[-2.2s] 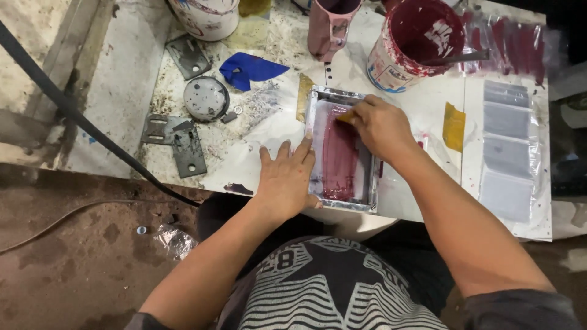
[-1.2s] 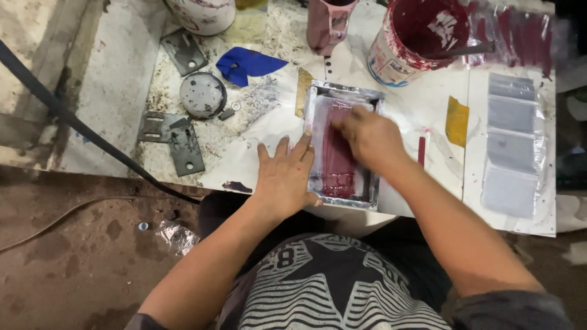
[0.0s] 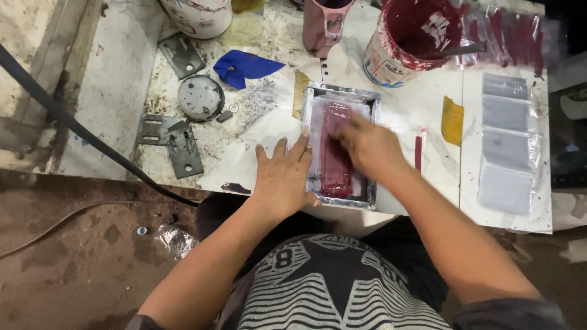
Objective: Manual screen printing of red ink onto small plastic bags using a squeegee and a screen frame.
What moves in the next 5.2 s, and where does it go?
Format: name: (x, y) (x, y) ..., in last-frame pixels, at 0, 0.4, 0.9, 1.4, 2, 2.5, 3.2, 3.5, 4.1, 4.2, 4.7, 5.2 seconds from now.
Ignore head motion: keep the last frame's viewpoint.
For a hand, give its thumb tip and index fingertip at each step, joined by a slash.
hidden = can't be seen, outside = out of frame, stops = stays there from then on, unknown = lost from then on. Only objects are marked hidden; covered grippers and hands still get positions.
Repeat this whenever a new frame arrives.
yellow squeegee: (336, 137) (332, 178) (338, 107) (330, 187) (339, 110) (330, 187) (341, 153) (344, 101) (335, 187) (334, 187) (339, 151) (334, 118)
right hand: (344, 139)/(345, 140) (348, 183)/(347, 182) (343, 112)/(345, 108) (343, 195)/(342, 194) (346, 113)/(348, 107) (343, 194)/(342, 195) (349, 158)/(347, 151) (350, 107)/(352, 103) (348, 197)/(346, 198) (347, 196)/(346, 197) (347, 155)/(347, 149) (339, 129)/(341, 129)

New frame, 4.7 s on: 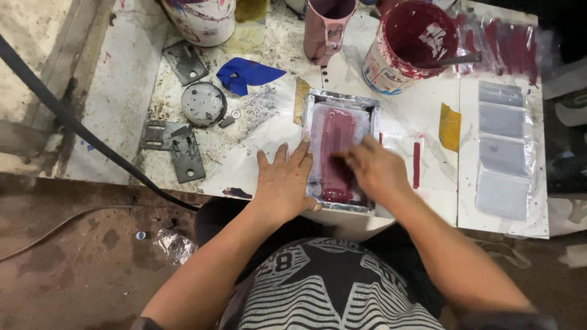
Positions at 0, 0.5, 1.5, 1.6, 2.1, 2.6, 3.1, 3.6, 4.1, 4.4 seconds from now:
yellow squeegee: (338, 156) (334, 124) (341, 145) (342, 121) (332, 181) (333, 196) (334, 199) stops
left hand: (317, 207)/(308, 157) (317, 208)/(307, 157) (317, 207)/(307, 156) (317, 208)/(307, 156) (317, 206)/(307, 156) (318, 208)/(307, 157) (317, 202)/(308, 157) (313, 176)/(307, 156) (313, 160)/(302, 158) (312, 154)/(299, 151)
right hand: (347, 160)/(347, 154) (339, 135)/(340, 135) (348, 149)/(348, 143) (349, 128)/(350, 122) (344, 189)/(339, 183) (340, 211)/(339, 204) (340, 220)/(343, 199) (436, 198)/(442, 193) (450, 182)/(453, 174) (445, 182)/(449, 175)

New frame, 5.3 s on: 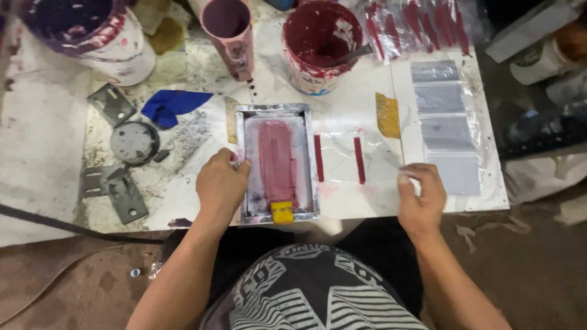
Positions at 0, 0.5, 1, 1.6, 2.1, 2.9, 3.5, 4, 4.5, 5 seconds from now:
yellow squeegee: (283, 212) (283, 212) (283, 212) (283, 212) (283, 212) (213, 199) (145, 197) (154, 195) stops
metal screen printing frame: (277, 164) (277, 164) (277, 164) (277, 164) (277, 164) (204, 138) (135, 140) (155, 141) stops
left hand: (246, 164)/(234, 163) (238, 164)/(226, 163) (244, 166)/(231, 165) (244, 171)/(235, 171) (242, 172)/(234, 175) (166, 159)/(159, 159) (85, 155)/(79, 158) (102, 150)/(104, 152) (117, 138)/(105, 156) (196, 153)/(178, 142)

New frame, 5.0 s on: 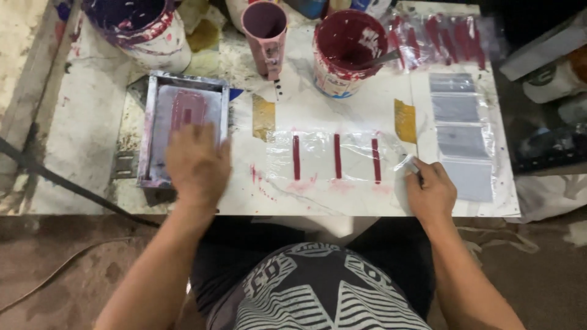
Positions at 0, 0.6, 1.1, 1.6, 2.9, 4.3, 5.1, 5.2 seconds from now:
clear plastic bag strip with red stripes: (338, 157) (337, 155) (351, 143) (453, 80) (465, 29) (446, 43) stops
left hand: (226, 142)/(212, 129) (270, 137)/(270, 135) (287, 134)/(284, 136) (394, 45)/(402, 39) (423, 2)/(423, 12) (313, 178)/(309, 172) (435, 192)/(442, 171) (456, 199)/(474, 165)
right hand: (412, 172)/(415, 161) (407, 145)/(407, 139) (430, 140)/(429, 140) (546, 73)/(549, 66) (508, 73)/(515, 57) (504, 186)/(507, 191) (508, 170)/(504, 174) (505, 170)/(504, 174)

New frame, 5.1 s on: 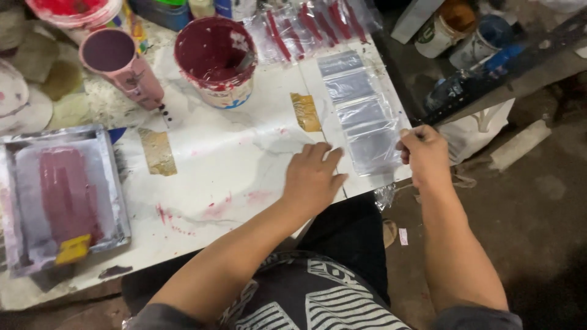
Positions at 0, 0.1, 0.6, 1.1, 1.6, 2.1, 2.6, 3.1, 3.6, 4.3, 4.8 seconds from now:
blank clear plastic bag strip: (360, 112) (360, 112) (357, 108) (358, 109) (361, 103) (330, 27) outside (325, 218) (311, 155) (315, 144) (301, 152)
left hand: (342, 174)/(341, 152) (364, 174)/(366, 139) (367, 145)/(365, 151) (372, 146)/(370, 152) (362, 109)/(357, 113) (297, 3)/(295, 18) outside (324, 174)/(319, 188) (237, 186)/(206, 156) (248, 151)/(239, 150) (248, 158)/(250, 164)
right hand: (404, 132)/(403, 136) (401, 133)/(402, 137) (408, 137)/(401, 141) (396, 145)/(389, 143) (376, 162)/(378, 152) (375, 164)/(377, 152) (377, 162)/(380, 149) (342, 262)/(341, 162) (318, 145)/(328, 110) (335, 132)/(336, 119) (327, 136)/(327, 123)

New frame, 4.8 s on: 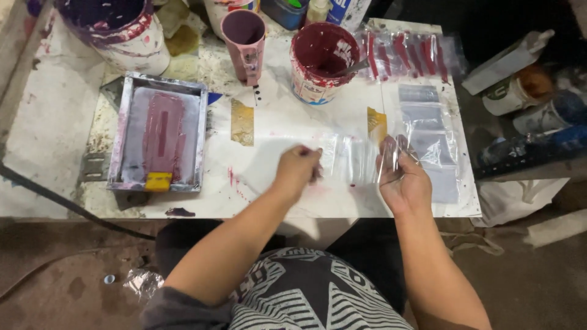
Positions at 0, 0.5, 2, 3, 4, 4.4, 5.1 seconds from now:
blank clear plastic bag strip: (367, 160) (392, 155) (321, 146) (315, 157) stops
left hand: (321, 151)/(318, 157) (342, 131)/(341, 136) (250, 145)/(250, 144) (245, 154)/(241, 151) stops
right hand: (399, 152)/(403, 141) (412, 159)/(416, 145) (388, 166)/(385, 157) (385, 169)/(383, 163) stops

